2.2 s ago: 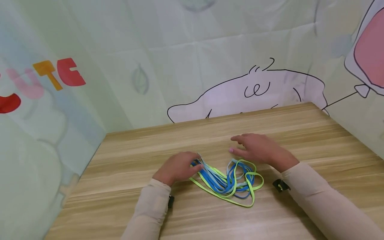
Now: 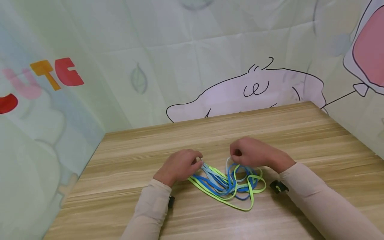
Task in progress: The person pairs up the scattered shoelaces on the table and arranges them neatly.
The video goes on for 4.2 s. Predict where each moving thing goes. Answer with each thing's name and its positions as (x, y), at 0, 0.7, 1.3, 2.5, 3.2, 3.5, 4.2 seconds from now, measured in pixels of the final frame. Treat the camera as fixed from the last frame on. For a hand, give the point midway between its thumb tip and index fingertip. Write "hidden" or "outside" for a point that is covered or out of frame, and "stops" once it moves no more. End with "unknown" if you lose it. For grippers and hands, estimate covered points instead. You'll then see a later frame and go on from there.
light blue shoelace: (229, 159) (222, 146) (219, 143) (215, 136) (214, 133) (214, 130) (211, 126)
left hand: (196, 159) (210, 155) (212, 153) (184, 139) (172, 134) (170, 135) (159, 131)
right hand: (225, 158) (218, 148) (216, 142) (232, 134) (239, 128) (241, 124) (245, 120)

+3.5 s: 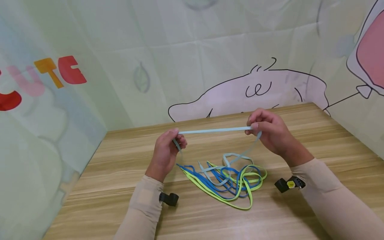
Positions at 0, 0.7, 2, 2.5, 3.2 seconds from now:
light blue shoelace: (216, 130) (213, 125) (220, 123) (222, 123) hidden
left hand: (172, 134) (161, 130) (162, 130) (164, 132) unknown
right hand: (244, 125) (247, 120) (262, 111) (264, 113) unknown

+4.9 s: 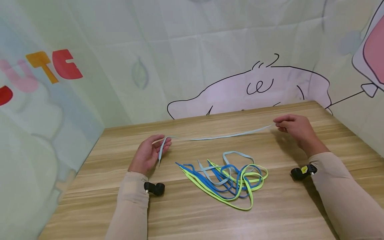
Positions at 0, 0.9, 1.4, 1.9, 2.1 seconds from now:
left hand: (157, 135) (148, 134) stops
right hand: (267, 122) (272, 119) (274, 119) (278, 118) (278, 117)

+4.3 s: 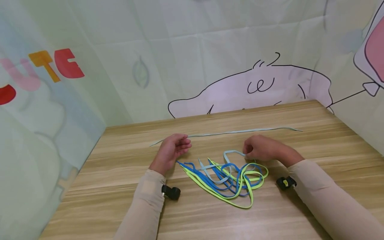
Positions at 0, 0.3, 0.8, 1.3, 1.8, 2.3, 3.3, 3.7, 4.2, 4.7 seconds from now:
light blue shoelace: (239, 152) (239, 152) (237, 144) (236, 144) (234, 143) (231, 146) (238, 125) (232, 121) (224, 119) (221, 119)
left hand: (180, 136) (180, 136) (179, 136) (187, 137) (204, 144) (221, 155) (211, 156) (193, 142) (177, 130) (167, 127)
right hand: (238, 155) (238, 155) (232, 147) (230, 143) (228, 142) (227, 146) (241, 121) (250, 114) (251, 113) (254, 111)

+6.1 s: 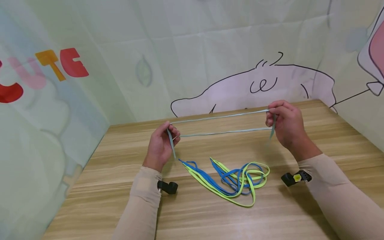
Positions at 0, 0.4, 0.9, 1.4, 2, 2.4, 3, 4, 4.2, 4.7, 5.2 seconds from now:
light blue shoelace: (220, 117) (220, 118) (222, 119) (224, 120) (224, 120) (225, 121) (225, 123) (225, 125) (225, 125) (227, 127) (227, 130)
left hand: (164, 125) (163, 125) (164, 126) (165, 130) (163, 130) (162, 130) (163, 130) (159, 132) stops
right hand: (261, 109) (262, 109) (263, 110) (267, 109) (270, 108) (270, 110) (271, 114) (273, 116) (275, 115) (277, 116) (279, 119)

